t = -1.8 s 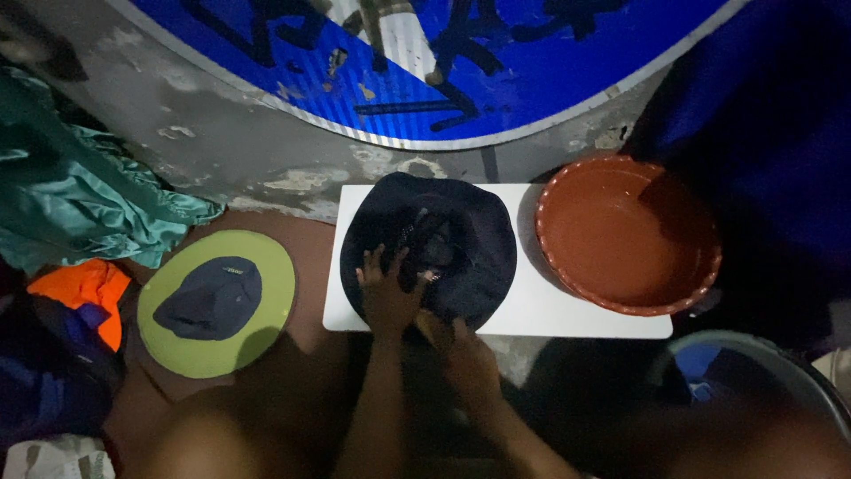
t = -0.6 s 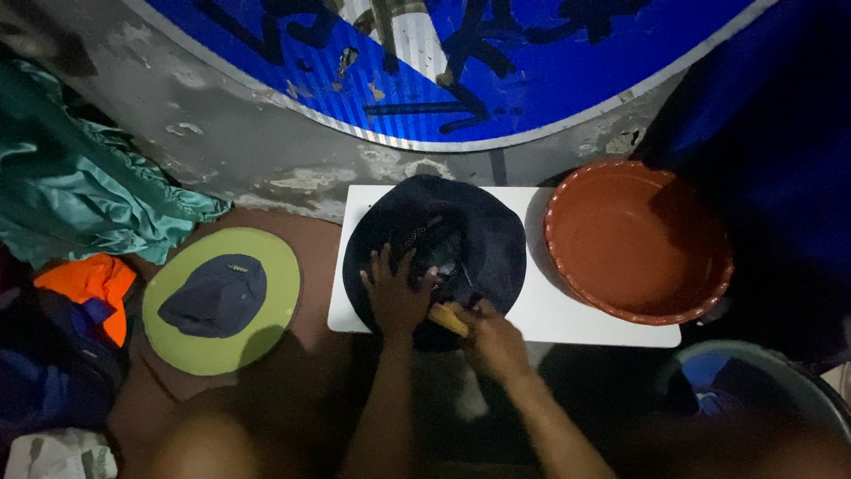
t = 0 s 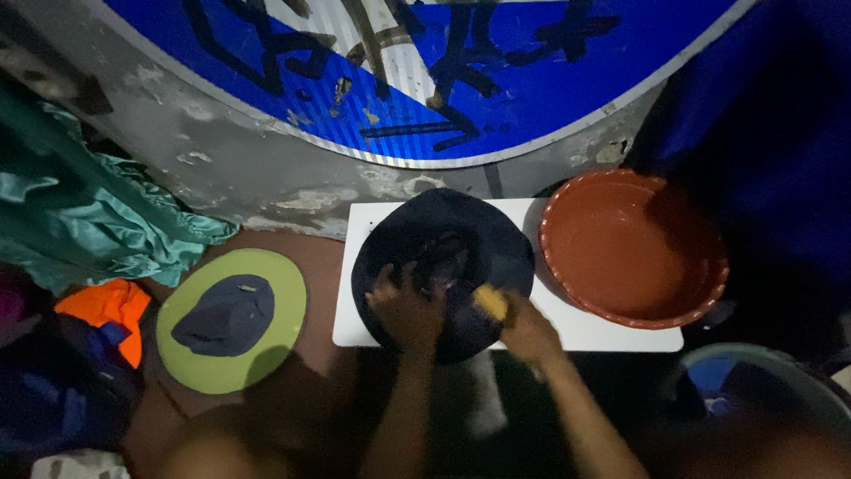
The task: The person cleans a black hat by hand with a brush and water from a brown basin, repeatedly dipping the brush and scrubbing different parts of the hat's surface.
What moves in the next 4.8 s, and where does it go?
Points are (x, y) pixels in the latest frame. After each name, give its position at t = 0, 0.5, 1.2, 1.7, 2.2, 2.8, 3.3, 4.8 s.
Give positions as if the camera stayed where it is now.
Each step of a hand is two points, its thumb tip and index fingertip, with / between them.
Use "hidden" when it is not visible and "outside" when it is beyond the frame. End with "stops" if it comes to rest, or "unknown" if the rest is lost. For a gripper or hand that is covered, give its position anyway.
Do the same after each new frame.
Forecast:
yellow scrub brush: (492, 303) (513, 287) (459, 330) (449, 332) (444, 337) (459, 333) (458, 326) (478, 312)
left hand: (428, 281)/(415, 267) (445, 290)/(417, 262) (447, 282)/(420, 266) (446, 289)/(421, 264) (438, 287)/(410, 264) (444, 287)/(410, 266) (443, 295)/(411, 259) (430, 283)/(395, 264)
right hand: (494, 331)/(492, 305) (505, 328)/(514, 287) (474, 347)/(472, 333) (468, 354)/(476, 354) (469, 350)/(473, 349) (470, 350)/(461, 323) (466, 347)/(463, 318) (489, 338)/(477, 313)

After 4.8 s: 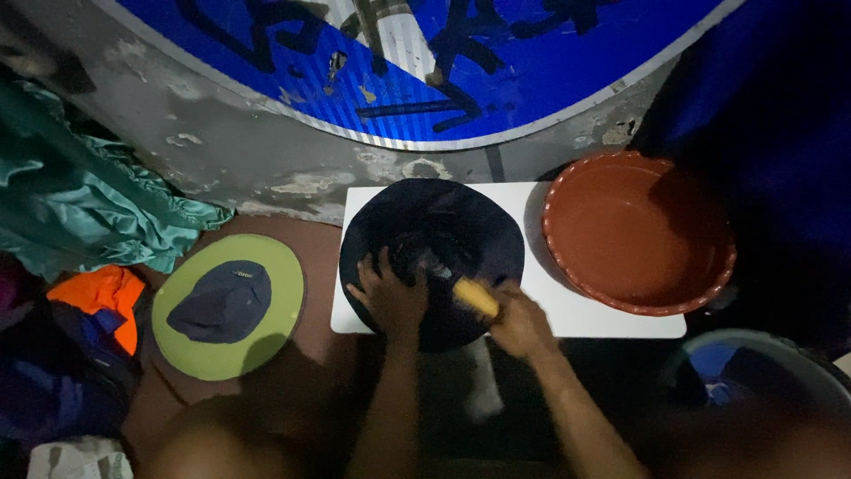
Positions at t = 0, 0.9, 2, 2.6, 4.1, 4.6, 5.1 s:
yellow scrub brush: (477, 298) (471, 303) (515, 270) (507, 275) (501, 290) (509, 280) (494, 304)
left hand: (428, 268)/(392, 249) (445, 282)/(390, 243) (449, 288)/(403, 252) (447, 301)/(405, 247) (423, 273)/(412, 252) (441, 271)/(415, 251) (467, 289)/(432, 249)
right hand: (488, 325)/(476, 299) (487, 328)/(488, 310) (501, 293)/(520, 275) (506, 292)/(526, 271) (510, 310)/(505, 297) (518, 299)/(524, 285) (508, 325)/(500, 304)

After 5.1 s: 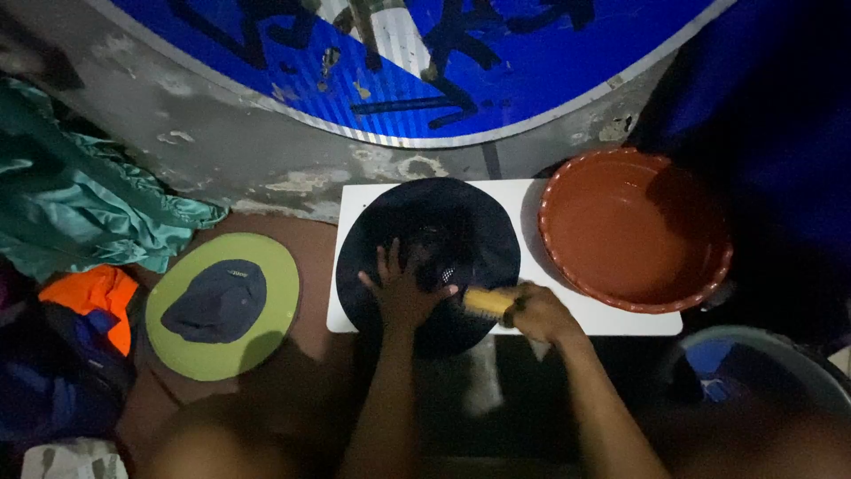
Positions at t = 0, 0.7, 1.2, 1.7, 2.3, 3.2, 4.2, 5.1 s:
yellow scrub brush: (488, 302) (499, 274) (476, 314) (463, 317) (482, 297) (449, 332) (492, 289) (497, 287)
left hand: (461, 287)/(426, 247) (450, 284)/(429, 250) (451, 279)/(433, 248) (447, 284)/(433, 252) (445, 279)/(432, 253) (436, 277)/(428, 254) (462, 279)/(410, 262) (446, 287)/(423, 255)
right hand: (503, 323)/(494, 302) (504, 306)/(511, 276) (486, 318)/(495, 296) (480, 331)/(475, 312) (487, 324)/(499, 314) (468, 345)/(470, 325) (502, 303)/(510, 272) (497, 307)/(502, 288)

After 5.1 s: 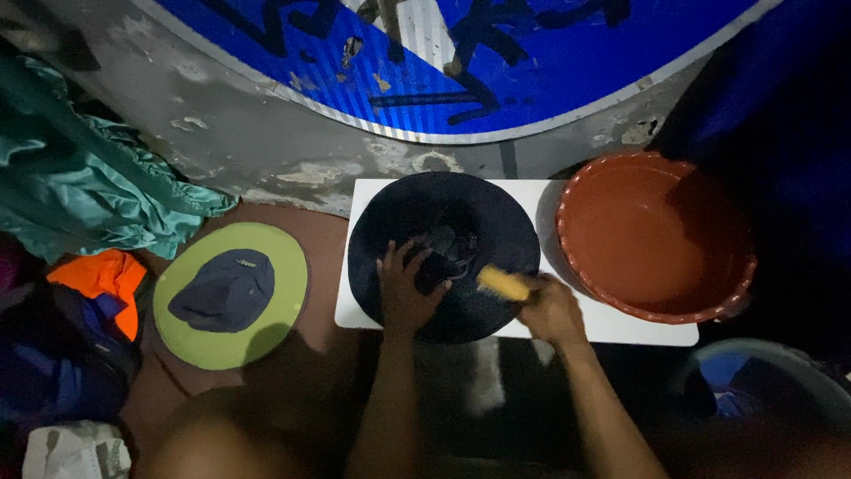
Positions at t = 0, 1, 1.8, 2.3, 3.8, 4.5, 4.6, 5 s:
yellow scrub brush: (505, 285) (498, 284) (495, 305) (491, 300) (625, 172) (597, 208) (597, 211) (613, 177)
left hand: (453, 282)/(432, 249) (454, 275)/(432, 256) (451, 281)/(437, 257) (444, 272)/(434, 260) (469, 267)/(444, 246) (453, 258)/(442, 241) (448, 267)/(442, 251) (467, 286)/(452, 263)
right hand: (504, 305)/(510, 285) (508, 290)/(523, 274) (506, 319)/(505, 296) (501, 317)/(510, 296) (646, 192)/(637, 165) (600, 230)/(601, 188) (607, 226)/(603, 189) (616, 211)/(622, 179)

